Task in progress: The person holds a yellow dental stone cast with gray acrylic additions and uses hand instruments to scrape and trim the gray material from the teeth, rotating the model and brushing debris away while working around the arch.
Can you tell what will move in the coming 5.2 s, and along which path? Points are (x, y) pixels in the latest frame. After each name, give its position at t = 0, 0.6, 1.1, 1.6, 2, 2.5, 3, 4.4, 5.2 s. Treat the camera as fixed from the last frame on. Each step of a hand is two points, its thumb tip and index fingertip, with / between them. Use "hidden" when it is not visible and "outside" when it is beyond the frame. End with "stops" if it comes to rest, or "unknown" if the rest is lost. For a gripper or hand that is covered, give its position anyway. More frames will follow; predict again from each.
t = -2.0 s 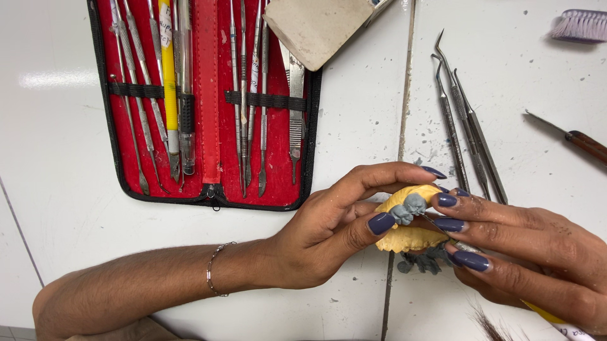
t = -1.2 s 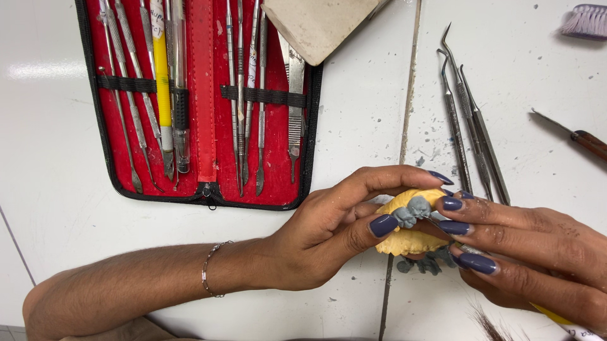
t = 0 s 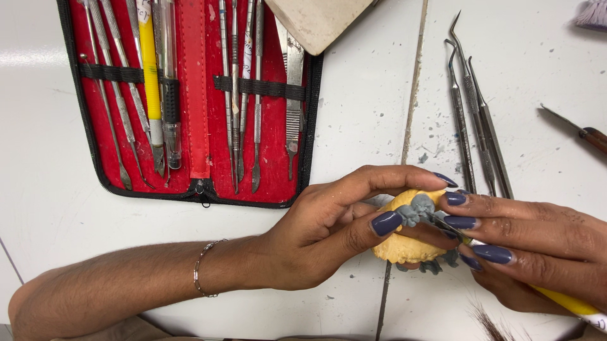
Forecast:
yellow-handled carving knife: (525, 279) (525, 276) (493, 263) (466, 254) (522, 281) (522, 283) (525, 277) (534, 274) (543, 288)
right hand: (480, 284)/(463, 249) (482, 282)/(468, 249) (481, 284)/(458, 246) (477, 284)/(456, 261) (503, 279)/(469, 246) (481, 289)/(465, 258) (490, 276)/(472, 253) (499, 273)/(483, 252) (511, 295)/(489, 257)

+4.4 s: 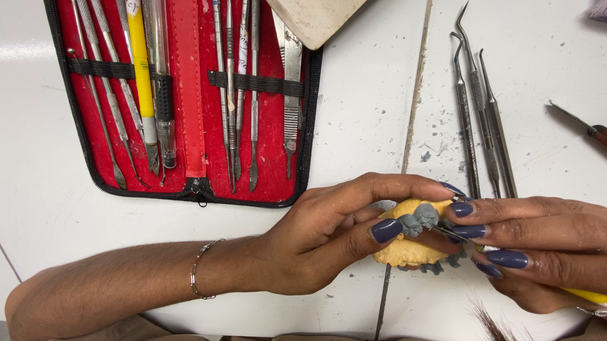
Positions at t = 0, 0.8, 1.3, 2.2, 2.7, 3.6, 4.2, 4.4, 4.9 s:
yellow dental cast with gray teeth: (411, 234) (415, 239) (406, 236) (389, 238) (390, 239) (391, 237) (415, 228) (411, 235) (407, 217)
yellow-handled carving knife: (536, 279) (545, 295) (588, 263) (543, 282) (539, 293) (540, 300) (550, 280) (537, 284) (492, 267)
left hand: (386, 226)/(422, 194) (393, 237)/(431, 200) (384, 222)/(414, 179) (380, 220)/(369, 181) (381, 222)/(371, 184) (380, 224)/(371, 186) (387, 230)/(378, 204) (386, 237)/(377, 208) (383, 219)/(377, 194)
right hand: (500, 276)/(483, 256) (512, 301)/(490, 262) (504, 262)/(496, 248) (459, 267)/(484, 250) (464, 280)/(464, 267) (465, 285)/(471, 276) (502, 278)/(487, 254) (493, 263)/(471, 239) (458, 281)/(468, 263)

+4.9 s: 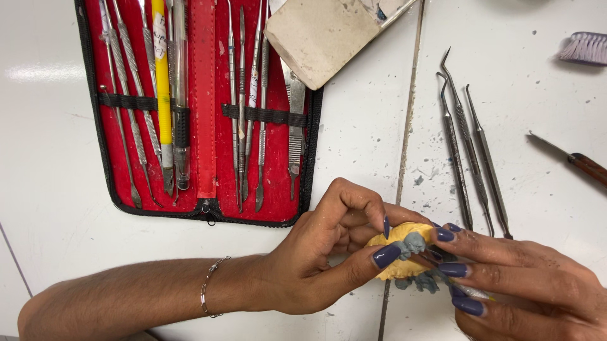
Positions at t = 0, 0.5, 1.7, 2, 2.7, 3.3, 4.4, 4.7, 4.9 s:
yellow-handled carving knife: (484, 296) (484, 296) (498, 309) (506, 314) (505, 311) (516, 313) (531, 309) (523, 313) (493, 302)
right hand: (453, 309)/(462, 293) (453, 307)/(460, 292) (465, 313)/(463, 291) (477, 298)/(458, 269) (456, 312)/(447, 285) (475, 303)/(456, 275) (484, 291)/(465, 274) (472, 304)/(462, 282) (458, 320)/(455, 304)

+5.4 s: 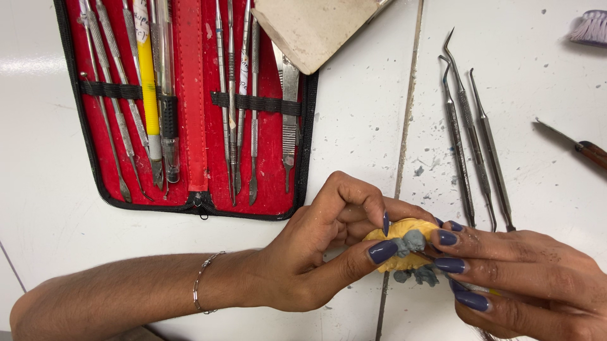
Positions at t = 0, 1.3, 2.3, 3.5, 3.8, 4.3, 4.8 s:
yellow dental cast with gray teeth: (403, 244) (403, 250) (404, 248) (402, 258) (398, 269) (386, 286) (371, 284)
yellow-handled carving knife: (493, 292) (497, 293) (494, 292) (571, 313) (571, 322) (574, 300) (535, 330)
left hand: (380, 247)/(376, 223) (379, 245)/(377, 223) (380, 245)/(376, 223) (376, 246)/(372, 228) (375, 250)/(378, 223) (375, 264)/(376, 240) (367, 245)/(374, 226)
right hand: (452, 311)/(454, 302) (461, 310)/(452, 296) (456, 300)/(455, 289) (519, 298)/(518, 279) (520, 306)/(516, 289) (496, 289)/(523, 269) (443, 309)/(469, 303)

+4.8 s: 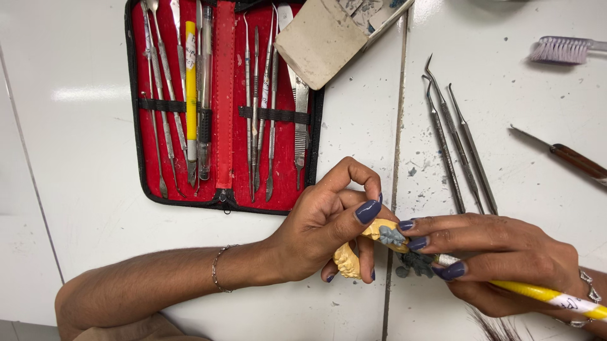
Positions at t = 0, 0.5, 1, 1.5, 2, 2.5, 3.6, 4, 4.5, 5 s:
yellow dental cast with gray teeth: (368, 241) (371, 246) (407, 209) (381, 204) (382, 195) (383, 205) (376, 210) (380, 207) (377, 209) (366, 200)
yellow-handled carving knife: (512, 285) (514, 291) (550, 224) (534, 263) (515, 252) (510, 257) (496, 249) (498, 247) (517, 253) (500, 251)
left hand: (363, 204)/(371, 198) (361, 208)/(373, 210) (377, 210)/(414, 174) (342, 173)/(406, 183) (348, 167)/(407, 167) (349, 166)/(404, 184) (352, 165)/(404, 181) (344, 168)/(396, 183) (346, 182)/(385, 190) (376, 219)/(382, 176)
right hand: (437, 280)/(454, 263) (443, 280)/(462, 267) (489, 216)/(519, 199) (463, 261)/(485, 241) (465, 256)/(474, 234) (460, 258)/(470, 248) (453, 261)/(454, 246) (473, 261)/(472, 243) (481, 259)/(479, 244) (476, 259)/(474, 240)

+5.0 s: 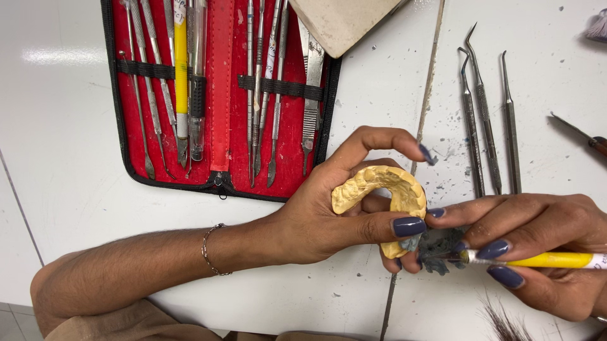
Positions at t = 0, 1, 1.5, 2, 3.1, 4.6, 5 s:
yellow-handled carving knife: (531, 260) (532, 246) (528, 251) (528, 254) (528, 254) (524, 259) (524, 258)
left hand: (399, 221)/(407, 169) (399, 219)/(404, 178) (403, 220)/(405, 188) (403, 225)/(404, 194) (403, 219)/(406, 189) stops
right hand: (501, 264)/(503, 245) (492, 254)/(474, 250) (494, 256)/(476, 258) (495, 258)/(477, 258) (483, 255)/(470, 255) (493, 257)/(475, 251) (484, 256)/(470, 252)

